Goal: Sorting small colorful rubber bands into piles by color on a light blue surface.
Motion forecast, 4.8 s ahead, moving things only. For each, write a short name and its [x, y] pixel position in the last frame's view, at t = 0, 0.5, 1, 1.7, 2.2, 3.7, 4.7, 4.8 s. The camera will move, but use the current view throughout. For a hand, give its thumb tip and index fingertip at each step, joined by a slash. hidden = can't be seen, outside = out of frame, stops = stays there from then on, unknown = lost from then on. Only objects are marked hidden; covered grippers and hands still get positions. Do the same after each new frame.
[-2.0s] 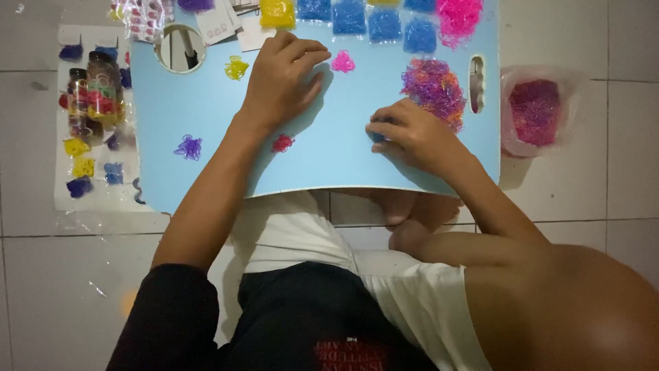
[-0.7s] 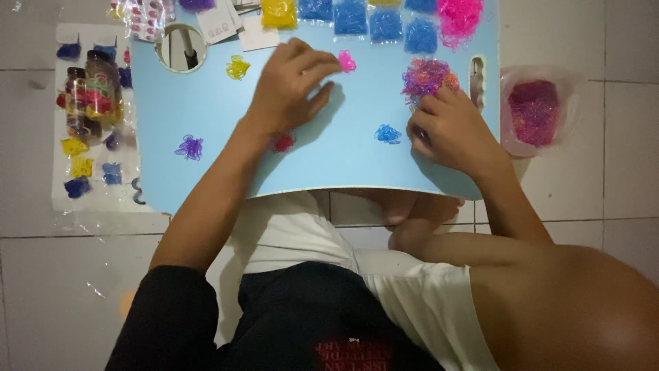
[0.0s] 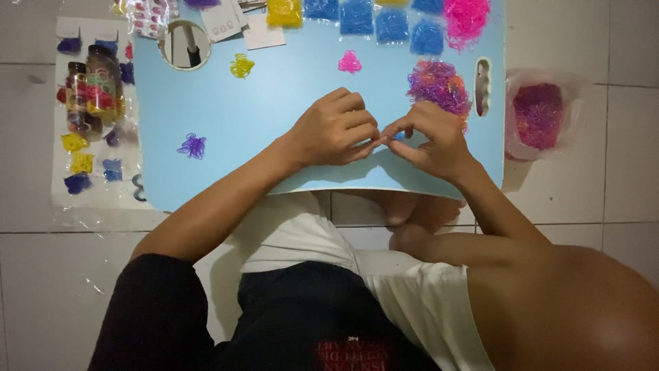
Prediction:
small red rubber band: [381, 139] [296, 95] [269, 144] hidden hidden hidden hidden hidden
small purple rubber band: hidden hidden hidden hidden hidden [428, 146] [320, 152] [298, 144]
left hand: [380, 134]/[369, 136] [292, 100]/[295, 99] [261, 147]/[265, 142] [267, 140]/[266, 133] [268, 137]/[272, 128] [276, 141]/[282, 127] [318, 148]/[315, 148] [300, 143]/[297, 140]
right hand: [386, 136]/[389, 134] [389, 128]/[389, 122] [410, 119]/[409, 111] [422, 97]/[415, 90] [456, 62]/[447, 47] [441, 144]/[437, 138] [343, 161]/[344, 155] [347, 163]/[346, 155]

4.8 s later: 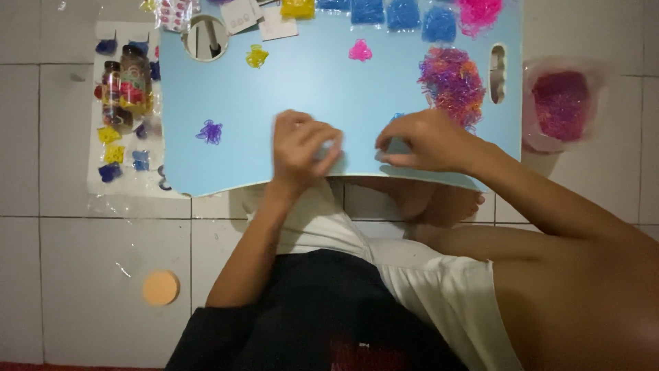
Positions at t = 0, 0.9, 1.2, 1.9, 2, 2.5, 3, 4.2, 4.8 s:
small purple rubber band: [340, 139] [204, 125] hidden hidden hidden hidden hidden hidden hidden
left hand: [342, 138]/[339, 135] [194, 127]/[204, 123] [228, 120]/[212, 103] [230, 122]/[217, 113] [230, 117]/[215, 114] [229, 142]/[221, 119] [220, 135]/[222, 124] [233, 133]/[226, 118] [276, 111]/[289, 105]
right hand: [388, 158]/[387, 150] [395, 173]/[394, 165] [396, 170]/[394, 164] [415, 145]/[409, 137] [426, 133]/[418, 122] [429, 138]/[418, 127] [427, 142]/[419, 127] [467, 103]/[462, 88] [457, 101]/[453, 92]

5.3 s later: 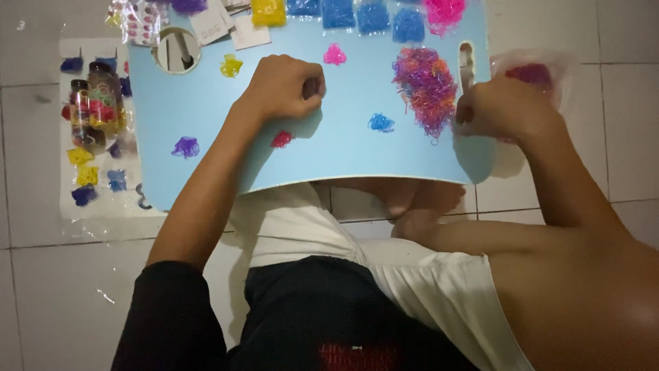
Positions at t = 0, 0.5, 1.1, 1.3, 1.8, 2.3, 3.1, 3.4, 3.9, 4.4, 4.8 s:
small yellow rubber band: hidden hidden hidden hidden [416, 57] [361, 99] [230, 63] hidden hidden hidden hidden
left hand: [309, 101]/[313, 94] [316, 96]/[317, 88] [315, 95]/[317, 89] [316, 98]/[317, 88] [329, 93]/[333, 83] [355, 102]/[357, 101] [217, 63]/[223, 55] [259, 52]/[260, 46] [311, 87]/[308, 82] stops
right hand: [468, 130]/[462, 118] [471, 89]/[469, 72] [437, 71]/[436, 64] [437, 69]/[440, 60] [419, 62]/[420, 56] [369, 101]/[363, 96] [395, 93]/[390, 82] [435, 54]/[431, 45] [432, 77]/[425, 67] [471, 125]/[463, 114] [460, 139]/[460, 126]

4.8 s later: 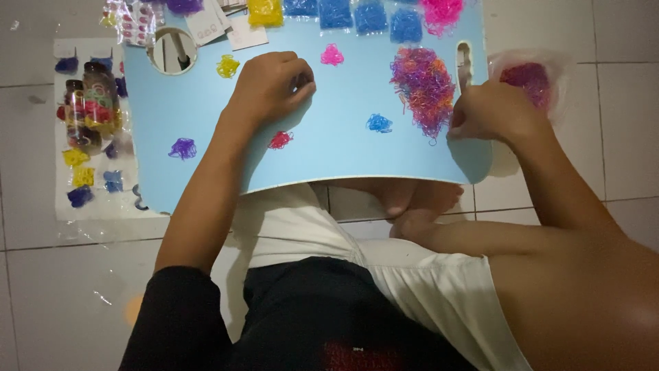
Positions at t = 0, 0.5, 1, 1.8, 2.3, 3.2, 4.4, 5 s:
small pink rubber band: hidden [446, 125] [380, 70] [336, 42] hidden hidden hidden hidden
right hand: [458, 137]/[458, 125] [457, 128]/[461, 118] [388, 71]/[386, 63] [343, 41]/[338, 36] [327, 54]/[319, 47] [419, 44]/[409, 43] [430, 48]/[434, 39] [437, 40]/[437, 33]

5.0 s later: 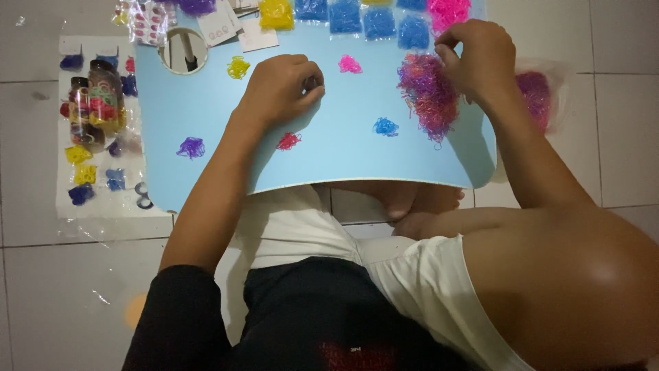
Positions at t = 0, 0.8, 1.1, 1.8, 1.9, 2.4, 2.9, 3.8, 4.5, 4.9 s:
small blue rubber band: [436, 45] [368, 121] [371, 120] [378, 117] stops
small red rubber band: hidden hidden hidden hidden hidden [393, 77] [362, 106] [288, 133] hidden hidden
left hand: [316, 91]/[316, 86] [315, 89]/[314, 83] [314, 89]/[313, 84] [315, 89]/[314, 85] [315, 88]/[316, 84] [318, 91]/[321, 86] [355, 108]/[354, 104] [283, 132]/[281, 131] [294, 141]/[298, 134] [292, 146]/[290, 124]
right hand: [442, 48]/[441, 41] [380, 142]/[371, 120] [392, 132]/[378, 129] [412, 91]/[404, 81] [410, 92]/[405, 84] [399, 79]/[397, 75] [368, 111]/[369, 97] [358, 138]/[353, 114] [407, 85]/[396, 70] [440, 90]/[437, 81]

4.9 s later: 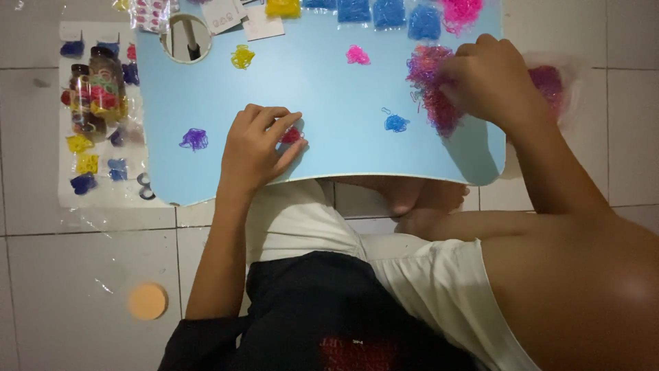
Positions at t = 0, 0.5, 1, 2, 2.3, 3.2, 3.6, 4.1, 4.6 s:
right hand: [453, 84]/[449, 74] [440, 72]/[434, 62] [398, 133]/[388, 116] [472, 98]/[473, 82] [470, 102]/[468, 87] [478, 95]/[477, 82] [476, 89]/[476, 78] stops

